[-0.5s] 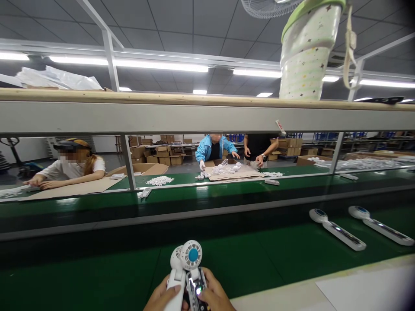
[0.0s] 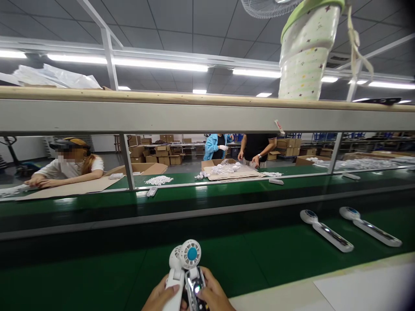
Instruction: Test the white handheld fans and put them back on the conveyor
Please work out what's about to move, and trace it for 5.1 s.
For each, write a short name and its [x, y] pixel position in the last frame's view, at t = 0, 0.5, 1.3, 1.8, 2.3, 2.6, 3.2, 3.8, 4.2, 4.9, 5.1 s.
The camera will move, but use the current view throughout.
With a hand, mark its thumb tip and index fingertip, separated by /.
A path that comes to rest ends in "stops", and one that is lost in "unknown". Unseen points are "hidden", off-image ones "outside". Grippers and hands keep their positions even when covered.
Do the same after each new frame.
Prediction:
white handheld fan: hidden [174, 280] [166, 285] [176, 285] [170, 305] [170, 306] [168, 307] [167, 306] [165, 308] [163, 310] outside
white handheld fan: [194, 278] [198, 276] [202, 280] [203, 283] [200, 291] [199, 292] stops
right hand: [195, 288]/[191, 272] [198, 279]/[195, 269] [200, 279]/[198, 265] [200, 286]/[199, 268] [199, 287]/[201, 270] [198, 291]/[197, 272] [198, 291]/[197, 273] [199, 291]/[200, 271] [199, 301]/[199, 269] stops

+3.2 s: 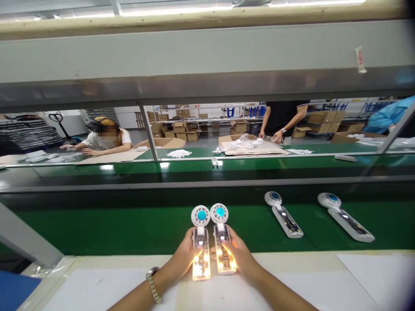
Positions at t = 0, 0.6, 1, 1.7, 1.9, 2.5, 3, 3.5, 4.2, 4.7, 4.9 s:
white handheld fan: [200, 244] [200, 242] [199, 244] [200, 244] [199, 245] [188, 249] [171, 213] [9, 228] stops
white handheld fan: [223, 239] [222, 239] [221, 239] [222, 239] [222, 240] [237, 246] [232, 218] [178, 224] stops
white handheld fan: [283, 215] [283, 215] [283, 215] [283, 215] [283, 215] [283, 215] [283, 215] [283, 215] [183, 217] [190, 233] [199, 239]
white handheld fan: [344, 217] [344, 217] [344, 217] [344, 217] [344, 217] [344, 217] [344, 217] [257, 221] [237, 222] [234, 228] [229, 235]
left hand: [205, 244]/[203, 231] [205, 245]/[202, 231] [206, 250]/[203, 231] [206, 251]/[204, 232] [207, 252]/[204, 231] [187, 221]/[199, 240] [178, 212]/[170, 208] [187, 225]/[187, 221] [185, 220]/[177, 214] [203, 243]/[194, 226] [205, 239]/[200, 227]
right hand: [220, 238]/[218, 227] [220, 239]/[220, 226] [221, 245]/[220, 224] [221, 245]/[221, 224] [222, 246]/[221, 223] [242, 218]/[227, 234] [230, 215]/[235, 200] [251, 210]/[256, 205] [231, 219]/[237, 220] [223, 222]/[224, 221] [219, 227]/[221, 224]

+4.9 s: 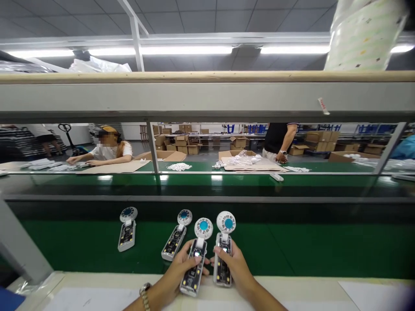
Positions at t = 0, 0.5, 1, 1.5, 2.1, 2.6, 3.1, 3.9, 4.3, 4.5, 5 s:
white handheld fan: [196, 257] [192, 261] [193, 260] [194, 260] [193, 261] [193, 261] [193, 261] [191, 262] [186, 271] [181, 271] [179, 228]
white handheld fan: [224, 249] [209, 257] [210, 257] [211, 258] [210, 258] [211, 257] [210, 258] [208, 258] [213, 265] [217, 264] [191, 234]
left hand: [203, 257]/[198, 244] [198, 263]/[196, 251] [200, 262]/[199, 250] [200, 264]/[200, 248] [201, 263]/[199, 249] [199, 266]/[198, 249] [200, 269]/[198, 249] [201, 271]/[198, 251] [190, 241]/[202, 256] [185, 237]/[199, 263] [190, 254]/[189, 234]
right hand: [217, 245]/[219, 242] [213, 256]/[214, 243] [212, 257]/[212, 243] [212, 257]/[209, 242] [212, 257]/[212, 241] [211, 261]/[212, 242] [212, 263]/[212, 242] [212, 264]/[211, 242] [223, 238]/[211, 261] [227, 234]/[217, 267] [234, 244]/[230, 246]

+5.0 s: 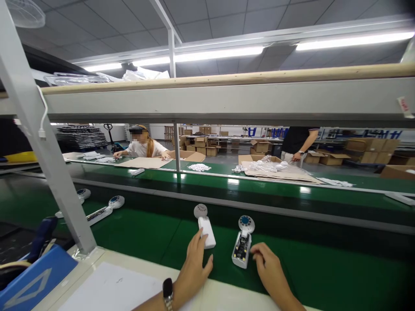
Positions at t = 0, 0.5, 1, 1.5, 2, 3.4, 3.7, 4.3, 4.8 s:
white handheld fan: [205, 226] [139, 209] stops
left hand: [210, 254]/[209, 234] [218, 283]/[236, 271] [219, 280]/[233, 276] [223, 287]/[221, 289] [221, 290]/[218, 291] [219, 290]/[216, 293] stops
right hand: [256, 254]/[251, 255] [230, 307]/outside [233, 304]/[221, 306] [232, 301]/[221, 298] [231, 299]/[219, 296] [231, 299]/[220, 299] [230, 299]/[221, 299] stops

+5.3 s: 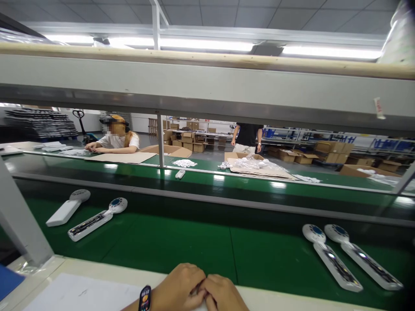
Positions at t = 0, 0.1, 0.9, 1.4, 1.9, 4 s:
left hand: [199, 290]/[196, 294] [200, 290]/[196, 294] [199, 291]/[195, 295] [199, 290]/[196, 294] [201, 288]/[198, 294] [206, 290]/[204, 275]
right hand: [213, 300]/[202, 301] [213, 300]/[202, 300] [213, 299]/[202, 298] [213, 298]/[202, 299] [212, 298]/[202, 298] [222, 268]/[213, 274]

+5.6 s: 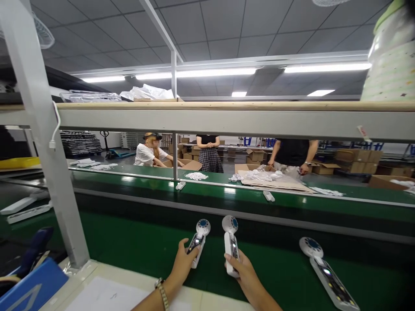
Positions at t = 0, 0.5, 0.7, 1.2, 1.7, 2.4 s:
white handheld fan: [198, 243] [211, 271] [215, 274] [216, 286] stops
white handheld fan: [231, 245] [240, 277] [241, 281] [243, 289] stops
left hand: [199, 245]/[192, 240] [216, 295]/[216, 272] [224, 295]/[223, 268] [220, 294]/[220, 273] [225, 291]/[223, 273] [225, 292]/[224, 273]
right hand: [227, 250]/[227, 250] [238, 277]/[233, 276] unknown

